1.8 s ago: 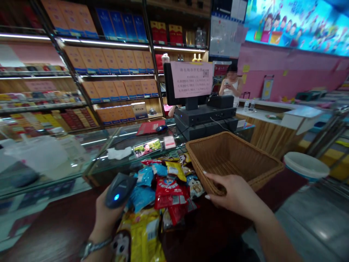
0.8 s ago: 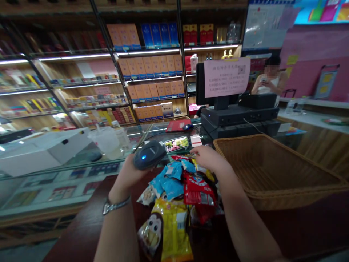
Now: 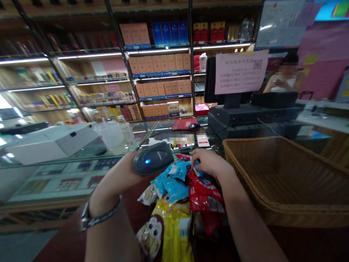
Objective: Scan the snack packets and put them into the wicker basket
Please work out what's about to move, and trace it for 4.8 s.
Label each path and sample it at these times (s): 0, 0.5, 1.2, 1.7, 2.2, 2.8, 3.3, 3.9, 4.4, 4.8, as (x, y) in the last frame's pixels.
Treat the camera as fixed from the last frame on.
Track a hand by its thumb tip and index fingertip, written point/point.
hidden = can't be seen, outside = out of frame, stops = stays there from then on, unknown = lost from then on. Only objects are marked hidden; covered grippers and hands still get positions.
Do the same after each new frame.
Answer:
black barcode scanner: (153, 159) (106, 162) (147, 163) (152, 169) (160, 173) (161, 170) (161, 168) (163, 167) (161, 165) (156, 164)
blue snack packet: (196, 167) (193, 161) (201, 147) (215, 156) (275, 139) hidden hidden hidden hidden hidden
small yellow snack packet: (210, 171) (210, 171) (210, 171) (210, 171) (210, 171) (209, 171) (213, 170) (210, 151) (216, 147) (261, 132)
left hand: (161, 172)/(166, 159) (125, 172)/(121, 153) (155, 178)/(163, 167) (160, 182)/(171, 166) (162, 189)/(167, 183) (161, 188)/(164, 186) (164, 185)/(169, 180) (166, 187)/(173, 176) (165, 182)/(174, 171) (164, 179)/(171, 168)
right hand: (198, 167)/(192, 168) (197, 151)/(191, 152) (216, 138)/(211, 138) (230, 144)/(225, 144) (285, 137)/(282, 134) (211, 165)/(210, 162) (208, 165)/(212, 162) (214, 140)/(213, 143) (221, 137)/(220, 139) (262, 129)/(274, 118)

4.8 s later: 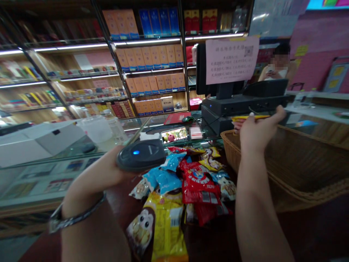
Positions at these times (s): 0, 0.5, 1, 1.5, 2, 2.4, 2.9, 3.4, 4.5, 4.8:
black barcode scanner: (141, 155) (142, 156) (144, 155) (143, 154) (146, 160) (146, 158) (143, 155) (143, 155) (153, 155) (156, 150)
small yellow snack packet: (249, 118) (275, 169) stops
red snack packet: (177, 150) (177, 150) (178, 150) (192, 144) (200, 148) (202, 148) (223, 123) (275, 171) stops
small yellow snack packet: (195, 151) (195, 151) (195, 151) (195, 151) (195, 151) (195, 151) (195, 151) (195, 151) (199, 137) (198, 134)
left hand: (150, 171)/(158, 159) (150, 171)/(158, 158) (149, 171)/(157, 160) (150, 171)/(157, 156) (150, 175)/(155, 170) (150, 175)/(161, 164) (151, 172)/(160, 159) (150, 170)/(159, 158) (159, 170)/(167, 159) (164, 163)/(169, 153)
right hand: (251, 116)/(263, 104) (226, 123)/(232, 118) (188, 153)/(186, 151) (203, 129)/(199, 131) (205, 131)/(201, 135) (206, 131)/(202, 134) (239, 116)/(232, 112) unknown

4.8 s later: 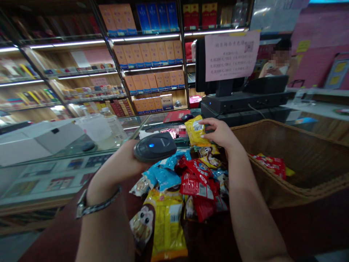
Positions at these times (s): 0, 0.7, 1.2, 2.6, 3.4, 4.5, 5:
black barcode scanner: (155, 148) (153, 147) (151, 147) (155, 150) (149, 146) (140, 144) (144, 144)
small yellow snack packet: (197, 132) (207, 124) (277, 160) stops
red snack packet: (197, 169) (197, 169) (197, 169) (201, 142) (269, 115) (255, 150) (255, 150)
blue snack packet: (178, 158) (178, 158) (178, 158) (178, 158) (178, 158) (174, 160) (194, 134)
left hand: (162, 161)/(168, 151) (161, 162)/(166, 149) (159, 161)/(163, 150) (161, 164)/(169, 155) (157, 161)/(161, 150) (147, 161)/(152, 152) (150, 159)/(154, 150)
right hand: (203, 137)/(198, 123) (213, 126)/(212, 115) (226, 123)/(241, 116) (204, 137)/(198, 128) (245, 120)/(260, 110) (180, 160)/(184, 155) (199, 134)/(196, 122)

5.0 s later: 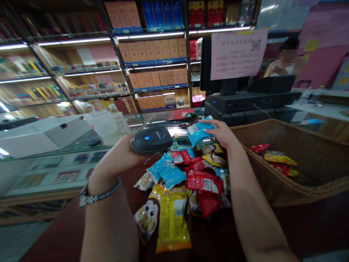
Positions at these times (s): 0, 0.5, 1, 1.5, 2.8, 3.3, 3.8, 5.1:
black barcode scanner: (151, 140) (156, 139) (156, 139) (155, 138) (155, 138) (159, 139) (162, 141) hidden
blue snack packet: (200, 131) (204, 125) (208, 124) (279, 139) (271, 162) stops
small yellow snack packet: (214, 159) (214, 159) (214, 159) (214, 159) (204, 135) (204, 130) (208, 122) (237, 115)
right hand: (203, 131)/(201, 120) (206, 132)/(203, 119) (210, 128)/(208, 116) (246, 119)/(271, 112) (203, 131)/(200, 126) (205, 137)/(203, 117) (206, 132)/(206, 116) (227, 118)/(233, 107)

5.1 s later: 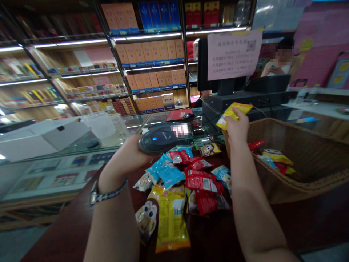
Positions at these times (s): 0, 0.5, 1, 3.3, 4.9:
black barcode scanner: hidden hidden (155, 139) (164, 142) hidden
small yellow snack packet: (233, 115) (261, 143) stops
red snack packet: (179, 156) (179, 156) (178, 159) (205, 124) (256, 148)
right hand: (224, 118)/(230, 107) (207, 123)/(206, 122) (179, 162)/(185, 156) (200, 134)/(201, 111) (196, 165)/(190, 155)

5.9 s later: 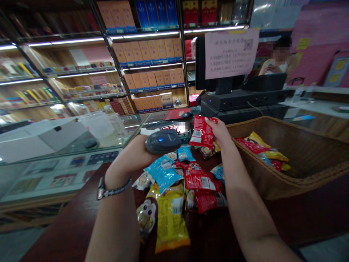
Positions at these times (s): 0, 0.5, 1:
red snack packet: (203, 132) (203, 132) (234, 115)
right hand: (204, 119)/(208, 123) (207, 118)/(209, 122) (250, 108)/(247, 103)

